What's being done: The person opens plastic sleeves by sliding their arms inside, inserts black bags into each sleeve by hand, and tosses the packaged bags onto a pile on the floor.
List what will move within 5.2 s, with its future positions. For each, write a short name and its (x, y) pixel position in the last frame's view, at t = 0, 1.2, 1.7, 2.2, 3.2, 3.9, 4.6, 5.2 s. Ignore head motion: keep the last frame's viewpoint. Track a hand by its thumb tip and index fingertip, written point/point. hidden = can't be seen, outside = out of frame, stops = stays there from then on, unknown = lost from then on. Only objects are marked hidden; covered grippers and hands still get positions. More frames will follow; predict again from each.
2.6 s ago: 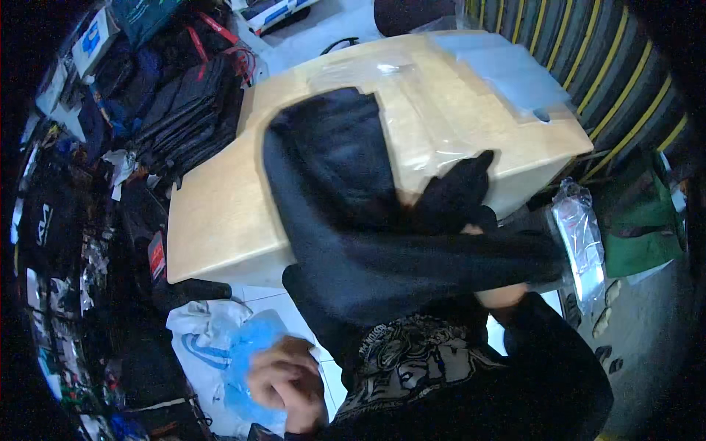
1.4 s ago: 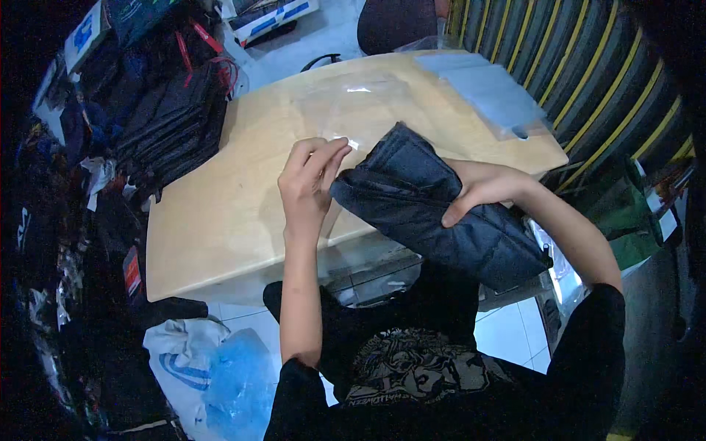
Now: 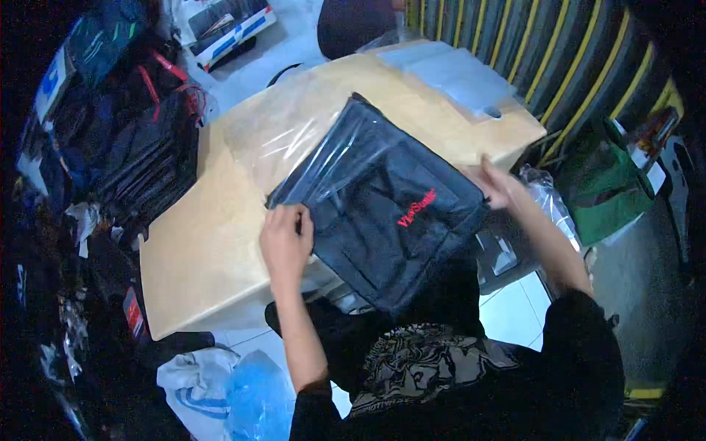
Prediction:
black ViewSonic bag: (377, 204) (313, 154) (321, 163) (332, 170) (349, 176) (342, 185) (336, 180) (297, 229)
clear plastic sleeve: (314, 143) (330, 183) (345, 194) (349, 193) (365, 205) (357, 216) (347, 201) (310, 239)
left hand: (304, 217)/(302, 214) (383, 293)/(397, 266) (337, 274)/(339, 252) (300, 123)/(280, 121) (290, 144)/(268, 131) (317, 290)/(296, 275) (311, 277)/(318, 281) (312, 332)/(314, 324)
right hand: (473, 155)/(439, 175) (328, 200)/(316, 206) (448, 276)/(415, 262) (315, 115)/(323, 98) (353, 113)/(347, 99) (453, 200)/(450, 194) (439, 217)/(433, 226) (404, 220)/(388, 219)

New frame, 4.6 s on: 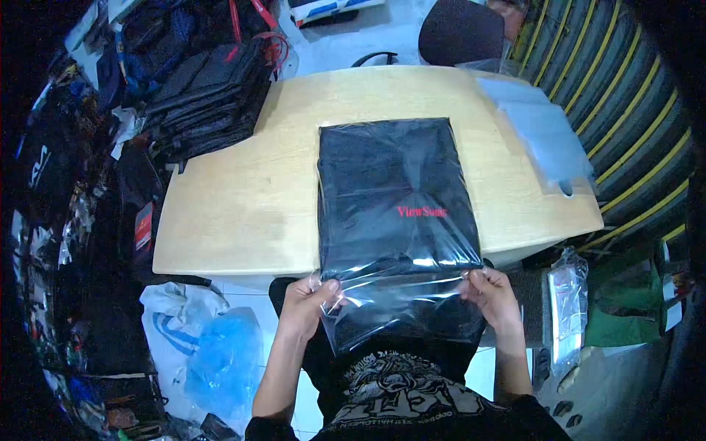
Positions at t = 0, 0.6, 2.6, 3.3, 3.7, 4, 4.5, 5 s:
black ViewSonic bag: (395, 196) (338, 236) hidden hidden hidden hidden hidden hidden
clear plastic sleeve: (397, 220) (342, 252) hidden hidden hidden hidden hidden hidden
left hand: (332, 283)/(337, 288) (314, 343)/(317, 334) (244, 429)/(247, 433) (276, 295)/(278, 292) (373, 297)/(376, 289) (430, 266)/(438, 255) (498, 170)/(503, 162) (525, 156)/(529, 151)
right hand: (477, 274)/(467, 279) (446, 270)/(431, 261) (270, 333)/(268, 333) (268, 181)/(267, 177) (487, 131)/(492, 120) (516, 166)/(532, 152) (535, 173)/(543, 162) (548, 162)/(547, 161)

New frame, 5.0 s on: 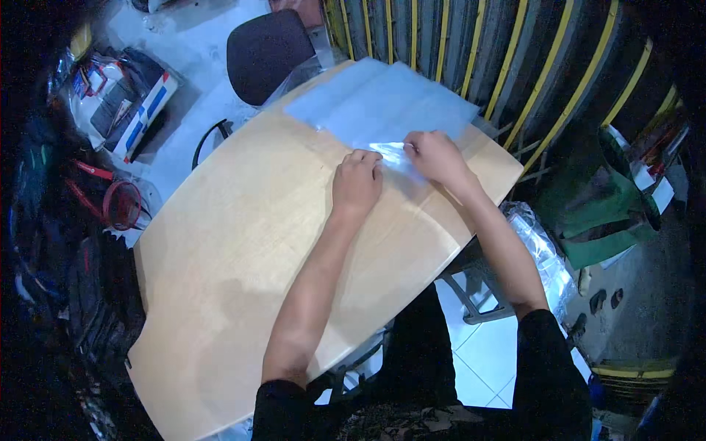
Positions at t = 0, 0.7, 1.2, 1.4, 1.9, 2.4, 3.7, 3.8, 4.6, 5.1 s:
clear plastic sleeve: (386, 119) (386, 117) (360, 119) (362, 113) (285, 187) (256, 279) (241, 340) (239, 342) (253, 337) (221, 292)
left hand: (377, 166)/(378, 156) (375, 144)/(376, 129) (328, 76)/(331, 74) (333, 78)/(333, 76) (223, 122)/(232, 116) (170, 288)/(171, 283) (229, 359)/(232, 366) (231, 362)/(233, 372) (253, 389)/(254, 390) (210, 365)/(200, 356)
right hand: (410, 150)/(410, 147) (396, 79)/(391, 74) (399, 116)/(384, 101) (415, 167)/(400, 149) (326, 303)/(304, 296) (276, 371)/(270, 370) (256, 361)/(237, 332) (259, 370)/(238, 344) (213, 272)/(218, 267) (124, 173)/(116, 168)

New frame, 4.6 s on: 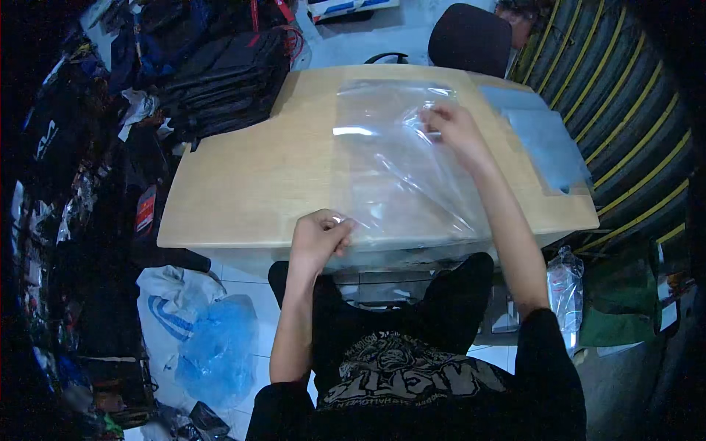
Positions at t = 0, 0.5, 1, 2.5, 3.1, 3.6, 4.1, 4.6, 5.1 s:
clear plastic sleeve: (406, 176) (433, 124) (451, 139) (454, 136) (435, 172) (478, 148) (425, 97) (469, 98) (483, 145)
left hand: (354, 221)/(350, 225) (367, 163)/(350, 155) (427, 70)/(419, 63) (464, 10)/outside (571, 114)/(550, 107) (528, 69)/(544, 26) outside (562, 158)/(562, 137) (506, 315)/(530, 282)
right hand: (421, 114)/(418, 117) (454, 18)/(446, 10) (501, 136)/(488, 123) (523, 68)/(530, 72) (502, 162)/(517, 129) (496, 85)/(526, 29) (442, 86)/(437, 58) (430, 13)/(442, 10) (424, 14)/outside

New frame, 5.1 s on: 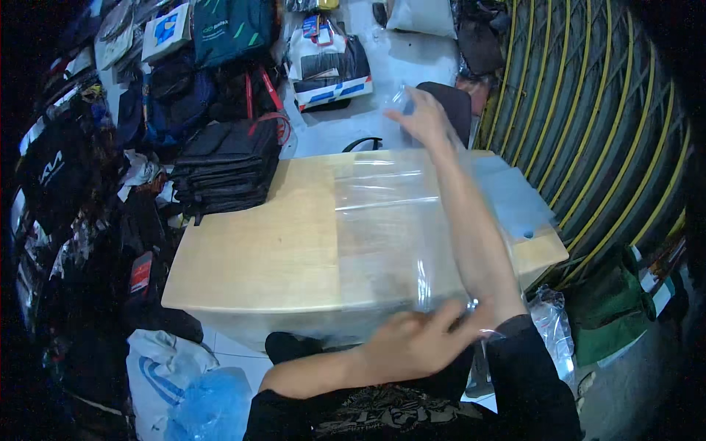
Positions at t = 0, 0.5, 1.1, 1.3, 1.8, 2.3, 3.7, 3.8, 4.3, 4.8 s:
clear plastic sleeve: (441, 215) (389, 262) (382, 241) (376, 240) (357, 231) (372, 222) (399, 212) (394, 213) (391, 221) (391, 221)
left hand: (472, 335)/(483, 305) (342, 346)/(348, 337) (393, 373)/(400, 362) (410, 335)/(419, 313) (334, 190)/(323, 183) (297, 117)/(299, 108) (377, 166)/(366, 161) (388, 184)/(374, 174) (397, 254)/(396, 231) (315, 285)/(325, 263)
right hand: (394, 108)/(410, 91) (358, 159)/(362, 141) (339, 150)/(360, 120) (330, 158)/(344, 121) (307, 169)/(326, 131) (369, 142)/(382, 125) (383, 159)/(409, 151) (385, 166)/(405, 156) (401, 310)/(386, 298) (256, 171)/(245, 139)

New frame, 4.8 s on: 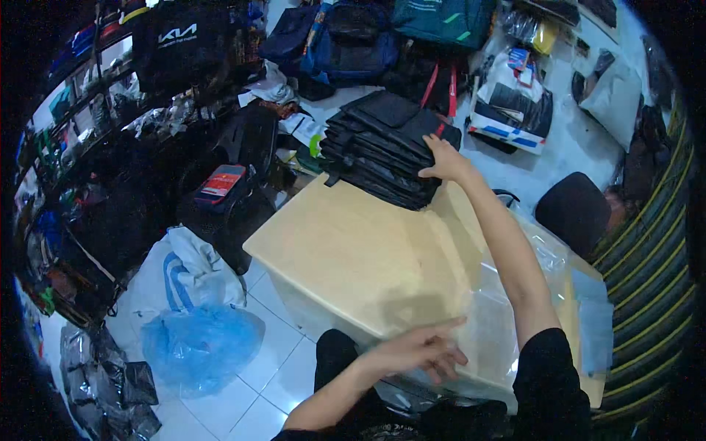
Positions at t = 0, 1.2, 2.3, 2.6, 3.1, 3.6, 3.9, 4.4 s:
clear plastic sleeve: (507, 298) (507, 298) (510, 317) (511, 320) (512, 318) (521, 313) (521, 306) (522, 296)
black ViewSonic bag: (395, 121) (318, 294) (575, 437) outside (530, 433) (534, 414) (545, 410) (526, 387)
left hand: (452, 343)/(462, 320) (251, 321)/(226, 289) (458, 332)/(478, 316) (466, 348)/(491, 331) (509, 330)/(511, 326) (522, 343)/(531, 335) (521, 343)/(531, 335) (522, 359)/(529, 352)
right hand: (424, 172)/(429, 133) (387, 319)/(382, 273) (537, 439)/(564, 403) outside/(563, 420) outside/(537, 419) (522, 433)/(536, 380) (537, 417)/(552, 371) (528, 364)/(535, 334)

